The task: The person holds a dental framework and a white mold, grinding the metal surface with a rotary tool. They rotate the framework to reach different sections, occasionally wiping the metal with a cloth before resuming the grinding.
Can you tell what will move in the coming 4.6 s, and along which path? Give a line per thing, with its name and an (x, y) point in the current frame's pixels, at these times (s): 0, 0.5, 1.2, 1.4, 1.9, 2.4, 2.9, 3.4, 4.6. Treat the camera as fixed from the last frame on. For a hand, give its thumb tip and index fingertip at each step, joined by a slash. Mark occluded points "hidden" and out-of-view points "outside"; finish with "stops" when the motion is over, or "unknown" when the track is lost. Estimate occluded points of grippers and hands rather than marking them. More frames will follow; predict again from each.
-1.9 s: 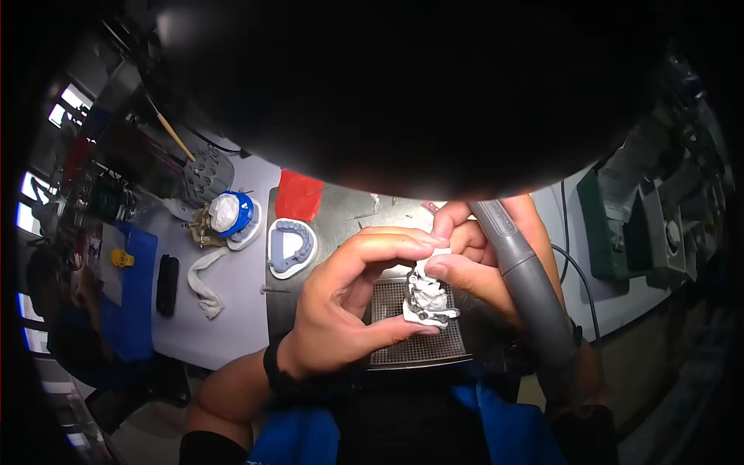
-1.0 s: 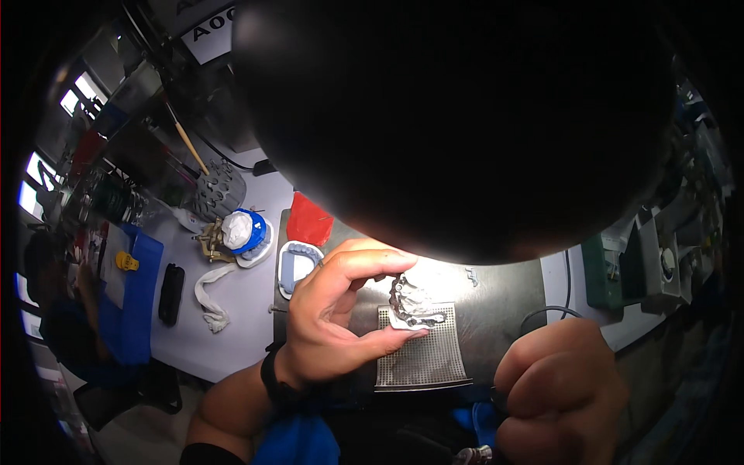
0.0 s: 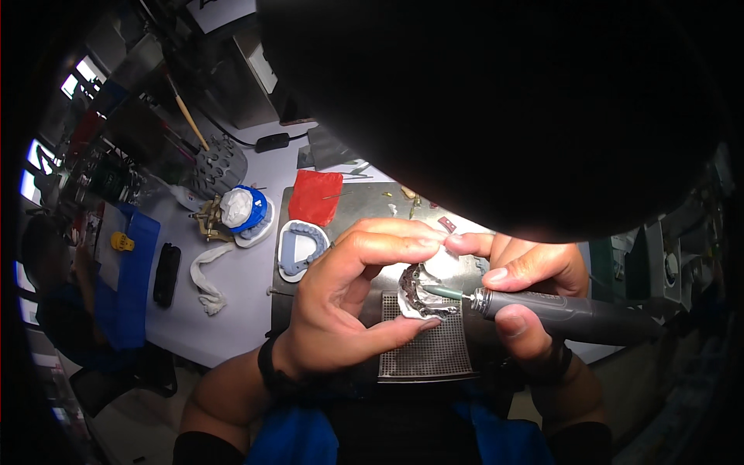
white dental mold with metal framework: (429, 285) (432, 292) (436, 296) (437, 296) (437, 298) (436, 300) (436, 301) (437, 304) (438, 310)
left hand: (426, 332)/(426, 255) (432, 335)/(436, 265) (431, 337)/(435, 263) (432, 337)/(434, 264) (433, 340)/(434, 265) (431, 340)/(433, 268) (429, 341)/(432, 270) (430, 343)/(436, 273) (426, 346)/(434, 279)
right hand: (495, 332)/(506, 283) (482, 317)/(498, 288) (482, 308)/(505, 284) (482, 310)/(504, 285) (486, 316)/(507, 290) (480, 320)/(501, 292) (480, 322)/(501, 294) (481, 319)/(503, 287) (481, 326)/(504, 298)

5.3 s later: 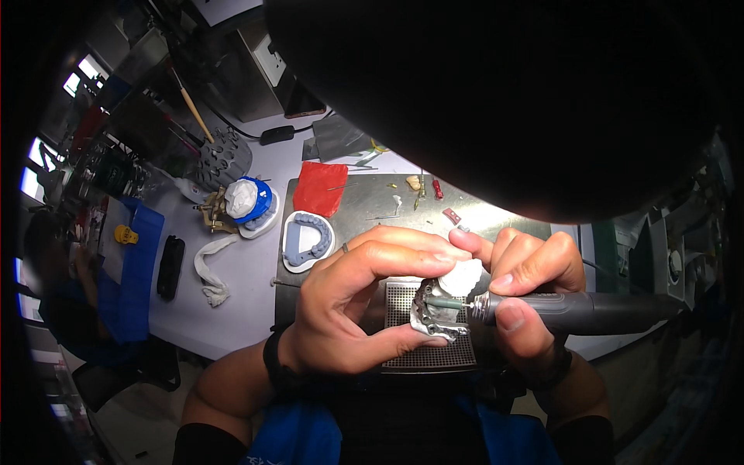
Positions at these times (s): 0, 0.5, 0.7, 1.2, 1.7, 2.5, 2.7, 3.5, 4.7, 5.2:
gray rotary grinding tool: (570, 314) (570, 318) (568, 318) (566, 321) (566, 324) (568, 319) (568, 319) (568, 319) (564, 333) (565, 332)
right hand: (501, 315)/(514, 284) (489, 316)/(517, 284) (497, 319)/(514, 285) (482, 325)/(510, 298) (491, 336)/(514, 298) (497, 332)/(515, 292) (498, 330)/(518, 292) (485, 323)/(511, 299) (487, 330)/(520, 295) (492, 333)/(519, 296)

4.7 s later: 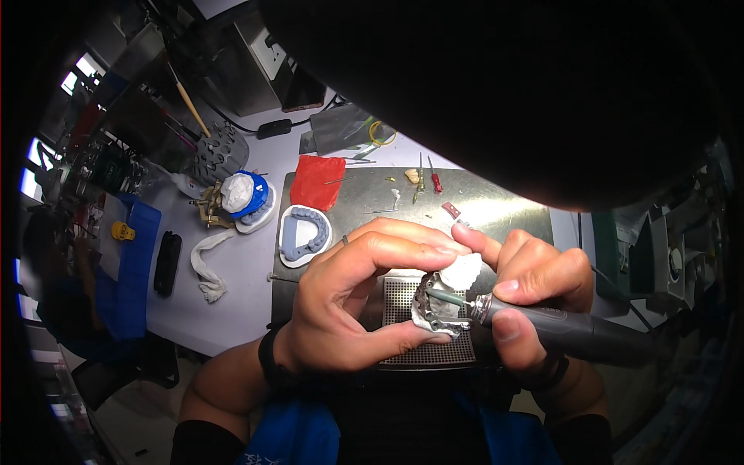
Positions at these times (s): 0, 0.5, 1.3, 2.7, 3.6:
gray rotary grinding tool: (566, 331) (568, 330) (574, 323) (564, 288) (566, 292)
left hand: (433, 339)/(442, 262) (433, 333)/(445, 262) (430, 345)/(440, 267) (428, 339)/(443, 271) (419, 335)/(453, 278)
right hand: (488, 328)/(521, 292) (493, 331)/(521, 293) (509, 337)/(526, 298) (496, 305)/(513, 281) (498, 314)/(515, 289)

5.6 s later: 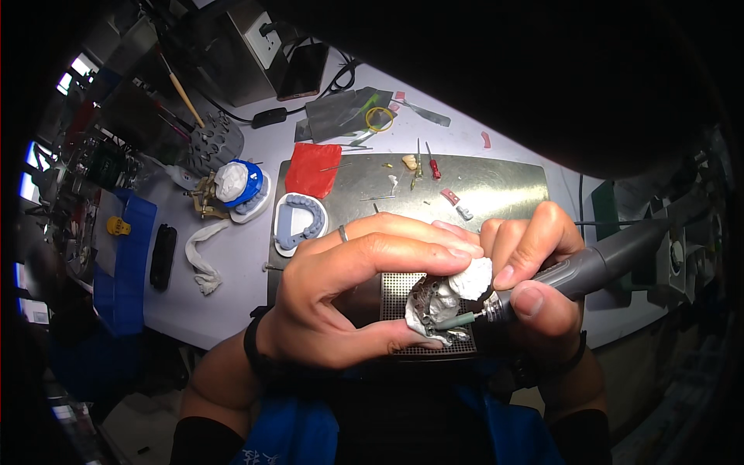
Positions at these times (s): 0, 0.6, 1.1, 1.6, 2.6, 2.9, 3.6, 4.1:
right hand: (511, 298)/(526, 272) (504, 298)/(524, 271) (501, 303)/(521, 276) (497, 302)/(520, 276) (503, 296)/(521, 276) (499, 298)/(519, 278) (494, 303)/(517, 280) (496, 304)/(518, 279)

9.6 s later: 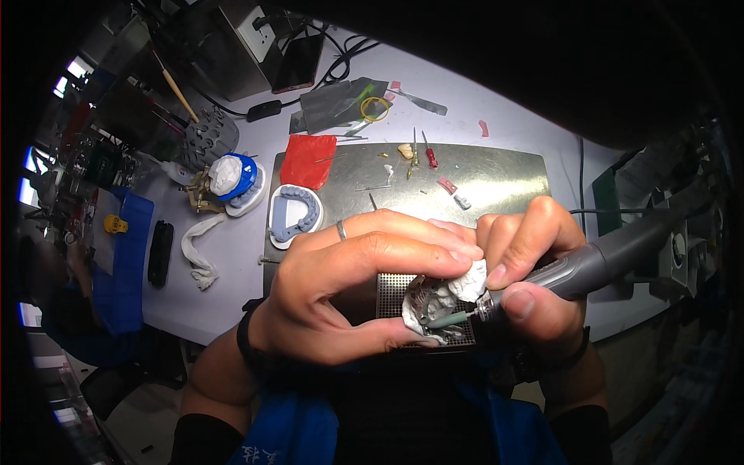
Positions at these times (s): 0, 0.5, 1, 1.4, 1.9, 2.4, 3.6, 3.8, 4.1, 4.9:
white dental mold with metal framework: (441, 300) (441, 267) (416, 211) (434, 222) (430, 232) (432, 234) (428, 236) (429, 235) (431, 227) (435, 226)
gray rotary grinding tool: (572, 273) (597, 244) (610, 181) (574, 212) (565, 225) (567, 229) (562, 228) (563, 227) (585, 270) (578, 278)
left hand: (418, 330)/(457, 266) (419, 311)/(451, 231) (420, 243)/(429, 173) (415, 259)/(436, 187) (416, 273)/(435, 191) (413, 276)/(429, 197) (415, 278)/(435, 196) (416, 279)/(433, 197) (417, 274)/(426, 186) (419, 269)/(426, 183)
right hand: (494, 303)/(518, 276) (525, 258)/(531, 245) (528, 187)/(509, 155) (501, 214)/(484, 206) (505, 228)/(451, 196) (488, 220)/(489, 213) (484, 219)/(495, 217) (493, 222)/(490, 216) (498, 243)/(527, 220) (479, 257)/(515, 233)

